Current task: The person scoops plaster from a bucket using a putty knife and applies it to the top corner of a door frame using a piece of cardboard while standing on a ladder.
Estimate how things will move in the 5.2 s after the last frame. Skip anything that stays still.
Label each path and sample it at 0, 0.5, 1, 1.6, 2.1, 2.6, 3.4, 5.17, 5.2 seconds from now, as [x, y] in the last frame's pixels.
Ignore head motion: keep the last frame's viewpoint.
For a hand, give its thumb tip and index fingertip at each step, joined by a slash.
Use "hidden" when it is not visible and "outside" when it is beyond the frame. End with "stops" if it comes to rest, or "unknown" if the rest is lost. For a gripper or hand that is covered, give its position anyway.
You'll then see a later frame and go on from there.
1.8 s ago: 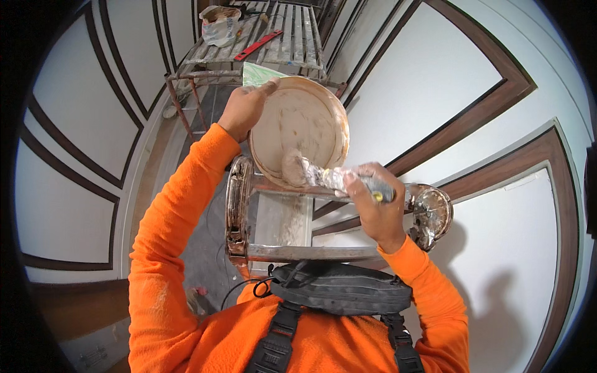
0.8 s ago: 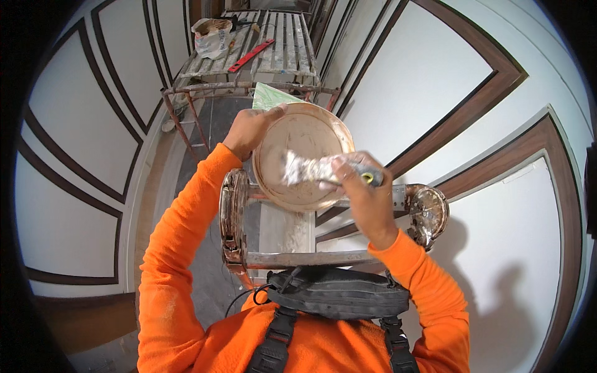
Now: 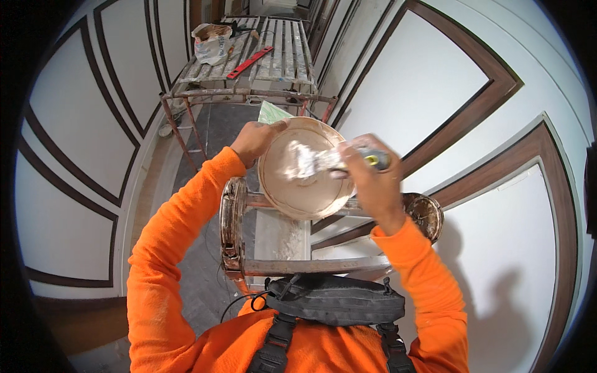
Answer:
round beige plaster bucket: [306, 168] [304, 173] [313, 206] [312, 223] [318, 225] stops
putty knife with grey and yellow handle: [331, 159] [323, 170] [364, 195] [369, 225] [371, 224] [372, 212] [450, 131] [388, 78] [388, 79]
green and white cardboard piece: [273, 116] [276, 121] [302, 149] [318, 169] [314, 153] [323, 155] [338, 114] [443, 178] [437, 180]
left hand: [283, 121]/[283, 134] [286, 134]/[285, 136] [297, 163]/[281, 167] [305, 176]/[283, 175] [309, 159]/[289, 152] [308, 161]/[302, 164] [308, 116]/[317, 88] [387, 107]/[367, 92] [387, 110]/[367, 94]
right hand: [346, 148]/[342, 153] [325, 161]/[329, 162] [382, 176]/[376, 184] [400, 213]/[386, 215] [402, 232]/[389, 221] [399, 231]/[389, 218] [474, 190]/[469, 161] [473, 192]/[460, 170] [469, 190]/[456, 168]

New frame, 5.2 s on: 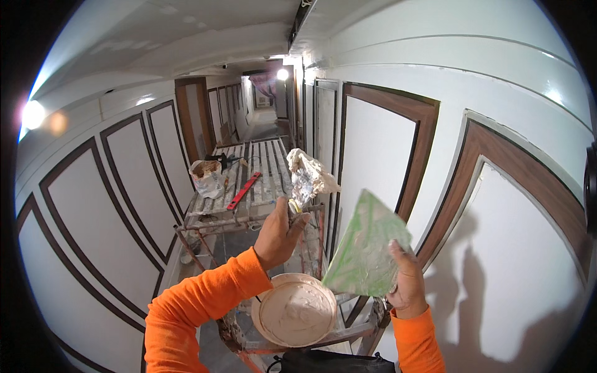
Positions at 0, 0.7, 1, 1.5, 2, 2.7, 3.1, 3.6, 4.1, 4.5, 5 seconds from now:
putty knife with grey and yellow handle: [300, 194] [300, 207] [296, 209] [302, 217] [288, 207] [270, 246] [281, 259] [283, 266] stops
green and white cardboard piece: [367, 248] [350, 260] [344, 258] [348, 252] [398, 240] [483, 190] [502, 197] [505, 197] [492, 222] [507, 200] [504, 202]
left hand: [305, 216]/[292, 210] [300, 222]/[287, 215] [298, 229]/[285, 218] [301, 237]/[289, 230] [290, 230]/[289, 225] [263, 265]/[255, 272] [271, 280]/[257, 277] [267, 288]/[258, 278] [270, 290]/[263, 279] [270, 291]/[264, 282] [267, 289]/[259, 279]
right hand: [396, 242]/[387, 229] [375, 247]/[362, 238] [357, 241]/[341, 233] [367, 238]/[355, 224] [424, 231]/[415, 213] [488, 215]/[485, 189] [484, 210]/[481, 184] [484, 209]/[483, 183] [473, 230]/[476, 206] [488, 209]/[489, 184] [482, 213]/[483, 189]

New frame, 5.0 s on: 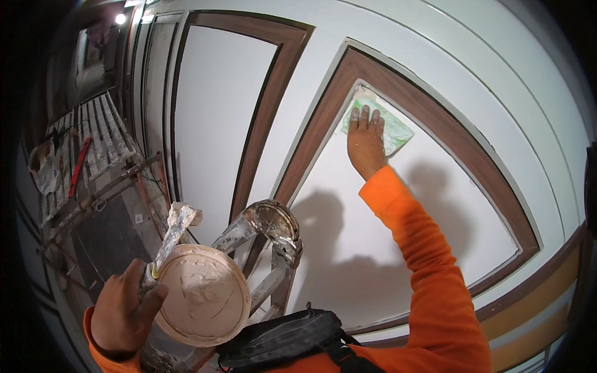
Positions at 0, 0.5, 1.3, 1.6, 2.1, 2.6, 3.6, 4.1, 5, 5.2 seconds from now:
green and white cardboard piece: [382, 123] [384, 118] [362, 150] [376, 118] [374, 135] [380, 132] [375, 133] [383, 124] [363, 146] [383, 118]
right hand: [358, 133]/[358, 111] [359, 121]/[362, 101] [338, 155]/[339, 138] [353, 123]/[356, 102] [350, 139]/[352, 119] [358, 137]/[357, 122] [349, 144]/[349, 121] [359, 126]/[364, 107] [340, 152]/[341, 131] [354, 128]/[357, 108]

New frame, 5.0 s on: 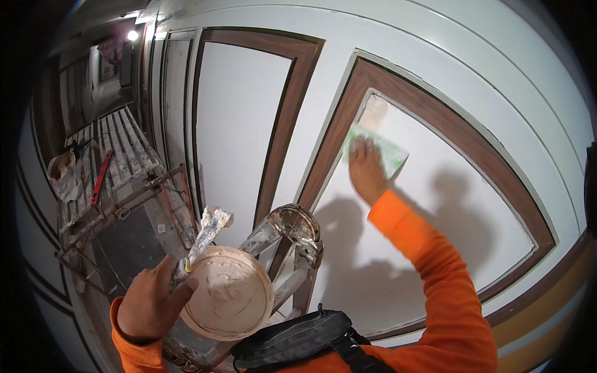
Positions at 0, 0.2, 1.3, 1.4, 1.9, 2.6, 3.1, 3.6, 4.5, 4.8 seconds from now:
putty knife with grey and yellow handle: [196, 250] [196, 248] [196, 249] [195, 247] [197, 248] [196, 244] [193, 246] [194, 244] [278, 186] [239, 172]
green and white cardboard piece: [379, 152] [396, 124] [391, 125] [388, 127] [389, 144] [374, 166] [377, 162] [353, 164] [345, 162] [316, 201]
left hand: [194, 284]/[174, 277] [194, 284]/[175, 276] [195, 284]/[174, 278] [194, 284]/[173, 278] [193, 285]/[173, 278] [193, 282]/[171, 279] [193, 282]/[172, 277] [194, 279]/[176, 274] [278, 220]/[277, 233] [244, 220]/[231, 210]
right hand: [357, 159]/[357, 139] [370, 135]/[372, 116] [368, 129]/[372, 109] [363, 131]/[368, 110] [364, 149]/[367, 129] [353, 175]/[351, 157] [358, 165]/[358, 147] [358, 162]/[354, 142] [369, 181]/[357, 163] [350, 186]/[320, 173]

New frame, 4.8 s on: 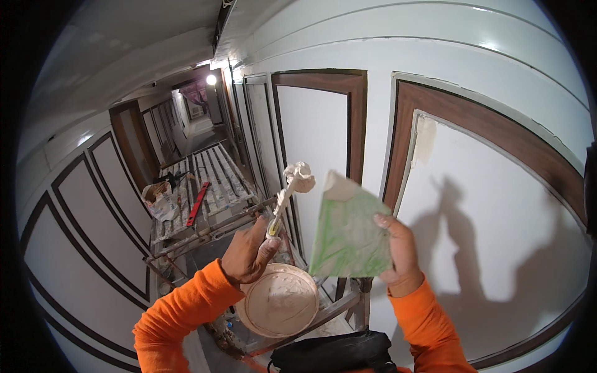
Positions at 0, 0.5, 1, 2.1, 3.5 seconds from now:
putty knife with grey and yellow handle: [281, 207] [296, 229] [308, 229] hidden hidden
green and white cardboard piece: [349, 228] [340, 244] [350, 244] [504, 277] [574, 273]
left hand: [279, 241]/[278, 234] [287, 252]/[277, 236] [292, 252]/[280, 238] [200, 261]/[204, 252] [205, 237]/[210, 229]
right hand: [378, 214]/[356, 204] [369, 227]/[345, 215] [377, 236]/[356, 222] [522, 286]/[526, 277] unknown

